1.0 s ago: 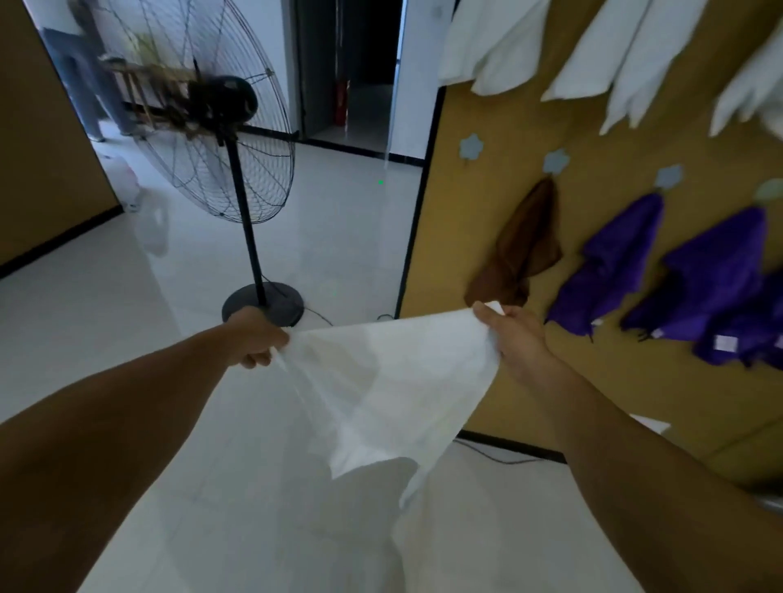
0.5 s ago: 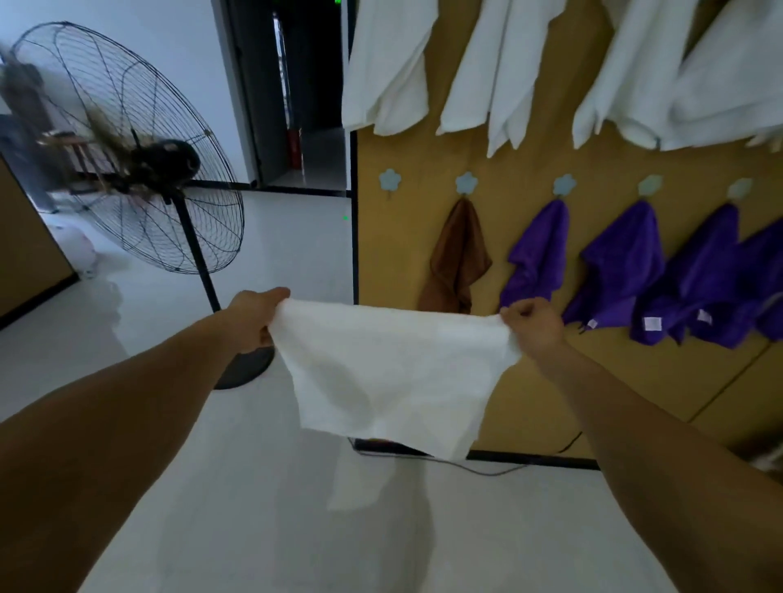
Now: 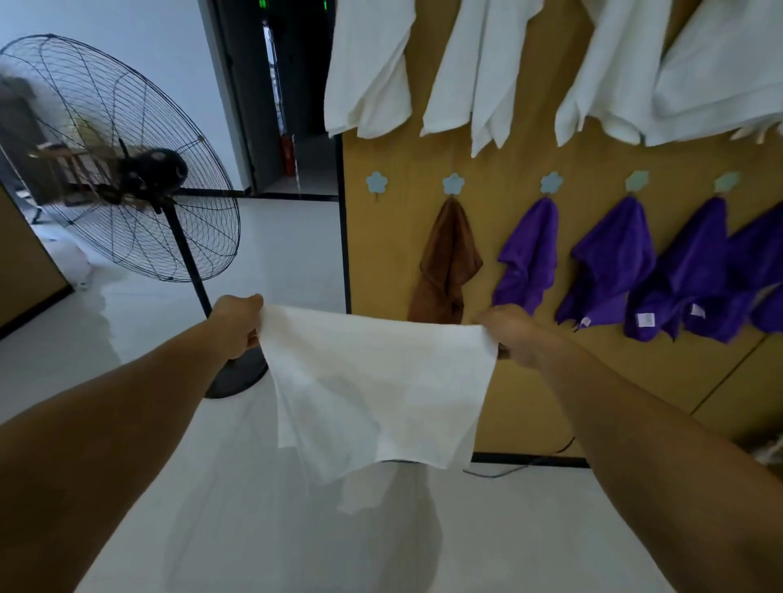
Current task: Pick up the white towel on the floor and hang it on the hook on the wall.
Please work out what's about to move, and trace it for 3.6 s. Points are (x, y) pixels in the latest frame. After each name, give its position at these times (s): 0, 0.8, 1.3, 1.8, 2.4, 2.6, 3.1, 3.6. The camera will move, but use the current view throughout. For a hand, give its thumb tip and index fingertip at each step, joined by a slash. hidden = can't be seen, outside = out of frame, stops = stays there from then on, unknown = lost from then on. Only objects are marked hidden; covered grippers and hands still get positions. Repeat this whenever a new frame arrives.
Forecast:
white towel: (379, 385) (353, 373) (342, 359) (337, 335) (369, 252) (373, 246) (372, 254) (375, 272)
left hand: (260, 300)/(256, 311) (295, 316)/(278, 322) (303, 263)/(308, 261) (344, 256)/(340, 264) (362, 190)/(353, 202) (363, 183)/(358, 193) (368, 208)/(365, 221) (357, 243)/(359, 256)
right hand: (472, 315)/(471, 325) (435, 319)/(456, 316) (403, 264)/(401, 266) (368, 262)/(389, 273) (391, 196)/(396, 204) (391, 186)/(397, 195) (384, 205)/(387, 219) (392, 240)/(391, 245)

